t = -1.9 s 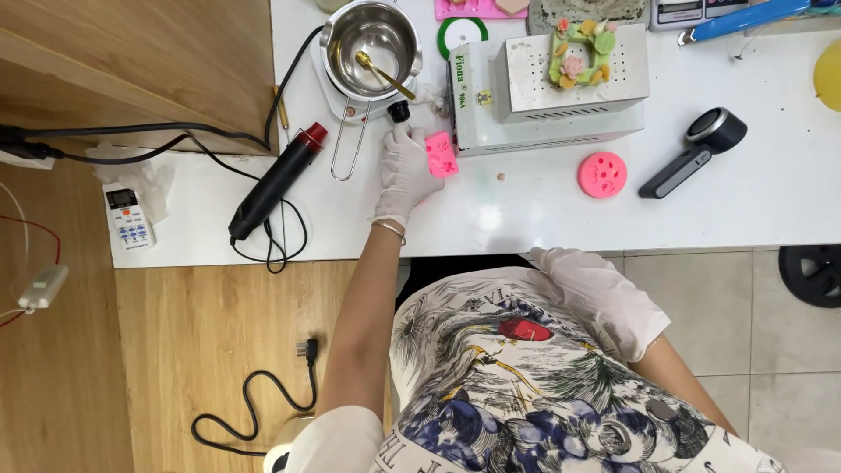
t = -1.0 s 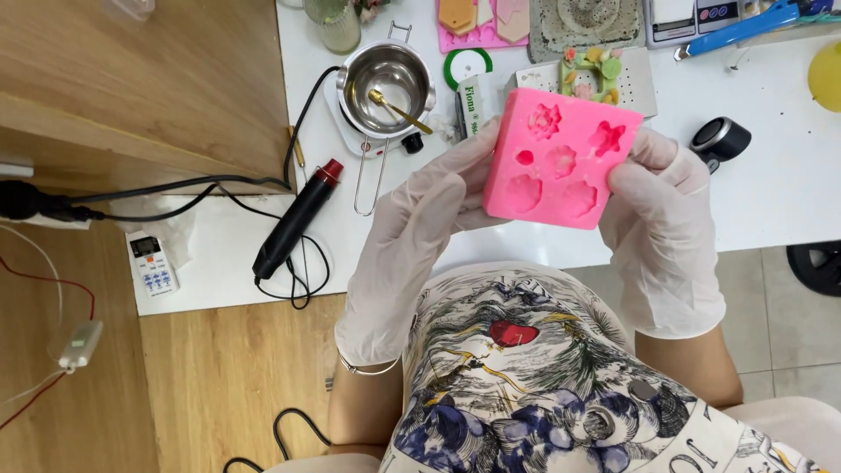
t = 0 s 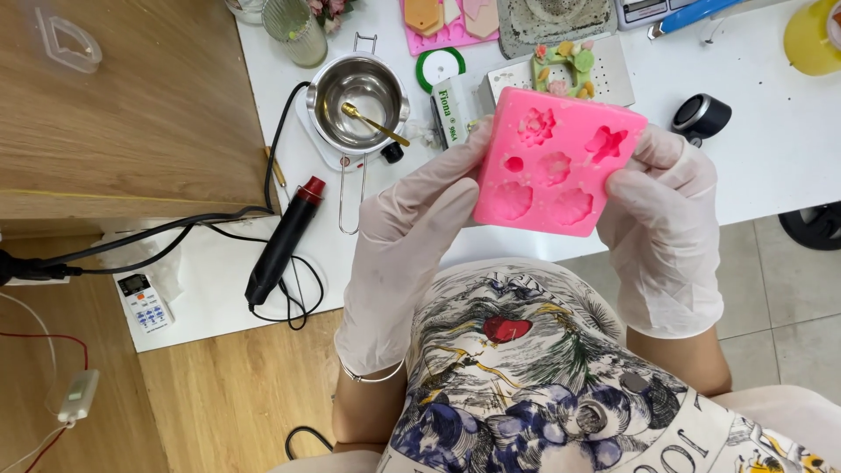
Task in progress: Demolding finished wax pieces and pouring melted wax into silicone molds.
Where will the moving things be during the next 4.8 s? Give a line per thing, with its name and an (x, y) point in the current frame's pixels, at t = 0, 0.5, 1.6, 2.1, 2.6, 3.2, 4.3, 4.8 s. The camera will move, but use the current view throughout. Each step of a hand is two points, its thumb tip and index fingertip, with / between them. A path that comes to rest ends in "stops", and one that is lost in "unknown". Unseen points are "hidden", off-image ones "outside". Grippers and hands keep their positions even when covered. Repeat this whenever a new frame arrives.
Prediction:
square pink flower mold: (559, 163) (554, 159) (594, 152) (487, 252) stops
round pink silicone mold: (601, 156) (601, 156) (601, 156) (593, 135) (655, 134) (513, 219) (463, 210) (440, 198)
right hand: (618, 174)/(600, 139) (609, 173)/(595, 133) (477, 191)/(483, 166) (547, 166)/(604, 124) (569, 182)/(657, 112) (559, 226)/(618, 115) (511, 209)/(517, 175) (477, 210)/(476, 192)

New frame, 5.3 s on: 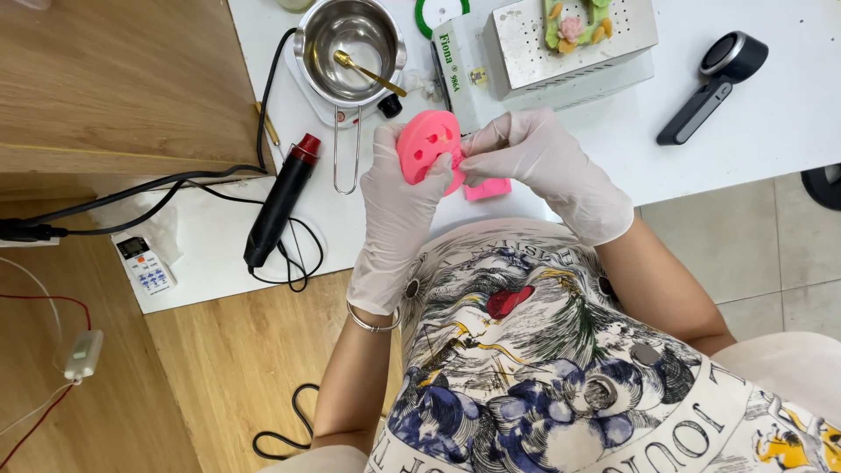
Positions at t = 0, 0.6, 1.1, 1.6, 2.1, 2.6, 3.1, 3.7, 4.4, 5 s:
round pink silicone mold: (430, 150) (435, 151) (441, 136) (450, 135) (438, 155) (419, 177) (434, 193) (425, 191) (425, 157) (425, 158)
gold spoon: (369, 74) (369, 74) (369, 74) (369, 74) (369, 74) (369, 74) (369, 74) (387, 90) (399, 91) (392, 101)
left hand: (450, 153)/(414, 131) (449, 155)/(416, 134) (456, 148)/(415, 125) (466, 148)/(432, 120) (466, 162)/(424, 138) (421, 178)/(404, 171) (438, 198)/(419, 189) (428, 196)/(414, 183) (441, 193)/(430, 172) (379, 158)/(373, 158)
right hand: (469, 164)/(465, 157) (478, 157)/(476, 152) (501, 140)/(497, 118) (504, 132)/(492, 103) (481, 162)/(479, 152) (480, 177)/(477, 173) (399, 124)/(423, 78) (402, 107)/(406, 99) (406, 99)/(411, 91) (364, 78)/(364, 68)

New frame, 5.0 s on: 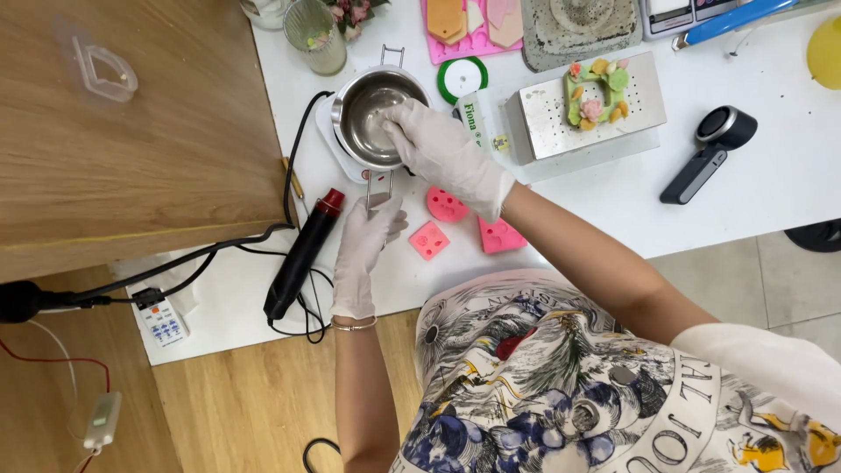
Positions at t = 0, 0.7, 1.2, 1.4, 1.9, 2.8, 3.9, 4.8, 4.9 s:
grey star mold: hidden hidden hidden hidden hidden hidden outside (417, 267) (404, 262)
left hand: (396, 199)/(389, 197) (389, 190)/(399, 210) (388, 214)/(384, 206) (386, 236)/(346, 215) (378, 353)/(314, 351) outside outside (406, 270)/(394, 257) (398, 268)/(388, 256)
right hand: (387, 128)/(387, 118) (410, 186)/(400, 166) (507, 178)/(497, 143) (514, 225)/(495, 192) (446, 301)/(416, 271) outside outside (514, 201)/(512, 168) (503, 178)/(513, 138)

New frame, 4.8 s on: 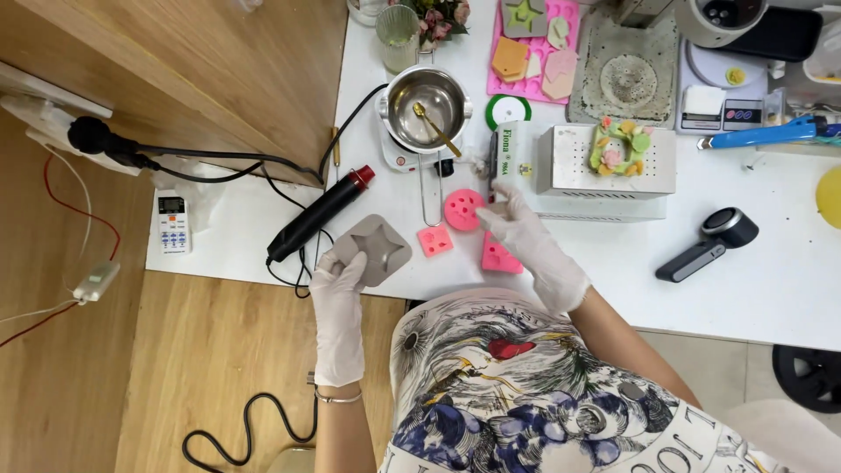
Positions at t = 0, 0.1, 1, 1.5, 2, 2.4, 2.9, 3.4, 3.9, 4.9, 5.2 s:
gold spoon: (436, 129) (436, 129) (450, 131) (420, 183) (421, 200) (426, 203) (433, 203) (442, 192) (449, 195) (447, 187) (443, 203)
steel melting pot with wire handle: (424, 109) (424, 109) (427, 118) (368, 188) (383, 203) (391, 205) (394, 204) (393, 194) (403, 202) stops
grey star mold: (372, 251) (362, 245) (410, 226) stops
left hand: (362, 254)/(355, 240) (356, 251)/(351, 241) (445, 171)/(448, 185) (382, 253)/(390, 276) (380, 268)/(385, 278) (380, 261)/(370, 274) (377, 260)/(366, 273) (373, 265)/(365, 268) (374, 265)/(363, 273) stops
right hand: (477, 218)/(484, 192) (469, 192)/(488, 164) (476, 142)/(477, 132) (464, 181)/(460, 183) (443, 203)/(441, 198) (445, 208)/(454, 210) (462, 213)/(466, 214) (483, 200)/(472, 189) (485, 200)/(477, 192) (480, 186)/(472, 182) (494, 203)/(484, 197)

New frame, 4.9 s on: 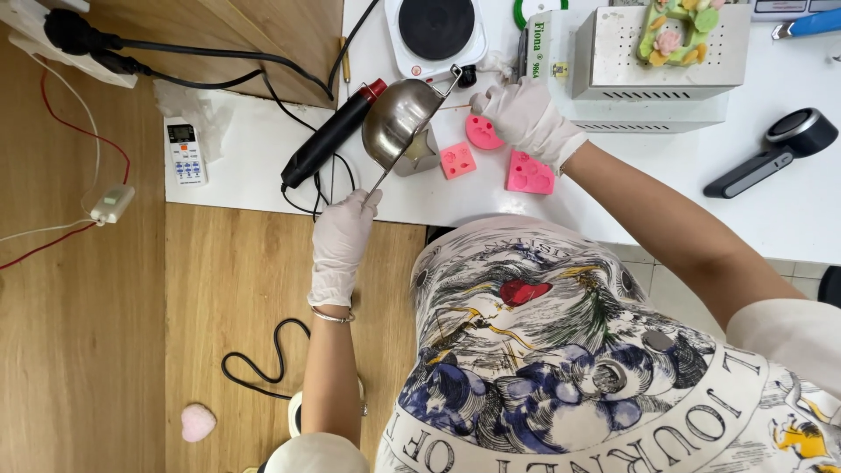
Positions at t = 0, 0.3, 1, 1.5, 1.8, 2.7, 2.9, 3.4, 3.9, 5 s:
gold spoon: (456, 106) (451, 126) (449, 124) (453, 130) (463, 105) (455, 139) (455, 105) (444, 126) (459, 129) (452, 140)
left hand: (376, 198)/(368, 208) (376, 196)/(370, 208) (378, 195)/(374, 208) (376, 197)/(371, 207) (374, 199)/(372, 206) (374, 197)/(365, 208) (378, 196)/(376, 209) (377, 193)/(380, 192) (372, 198)/(372, 200) (379, 195)/(370, 206)
right hand: (495, 104)/(486, 100) (510, 125)/(499, 118) (486, 126)/(483, 122) (501, 125)/(503, 124) (503, 117)/(499, 114) (505, 144)/(502, 142) (493, 123)/(489, 116) (489, 141)/(481, 133) (516, 130)/(504, 124) (499, 142)/(499, 141)

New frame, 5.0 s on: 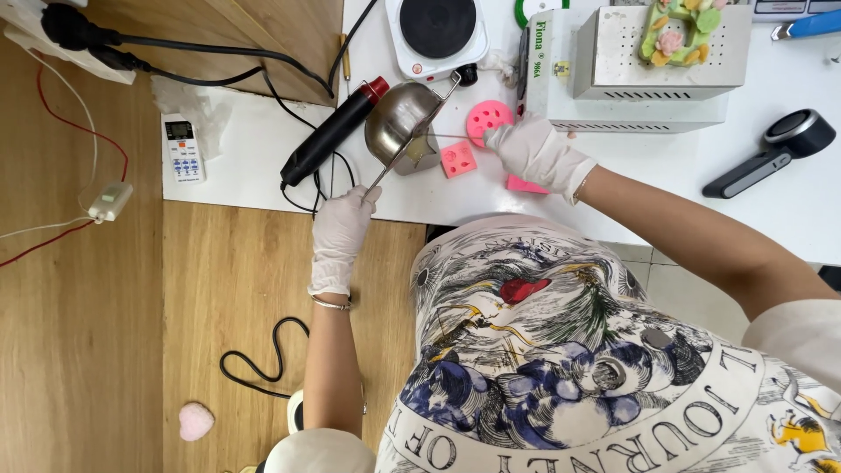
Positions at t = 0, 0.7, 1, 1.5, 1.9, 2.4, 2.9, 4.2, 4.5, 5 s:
gold spoon: (451, 135) (441, 114) (444, 123) (454, 124) (454, 123) (455, 125) (451, 168) outside stops
steel melting pot with wire handle: (403, 125) (390, 118) (394, 115) (413, 124) (411, 124) (394, 118) (392, 32) outside stops
left hand: (378, 191)/(368, 203) (374, 188)/(370, 210) (372, 188)/(366, 209) (374, 192)/(368, 195) (371, 191)/(364, 196) (370, 187)/(365, 203) (401, 111)/(407, 139) (428, 97)/(414, 95) (394, 150)/(381, 143) (391, 154)/(388, 151)
right hand: (498, 138)/(499, 136) (490, 121)/(493, 122) (494, 129)/(494, 125) (497, 122)/(506, 118) (492, 120)/(518, 121) (509, 116)/(516, 115) (502, 170)/(512, 173) outside outside outside

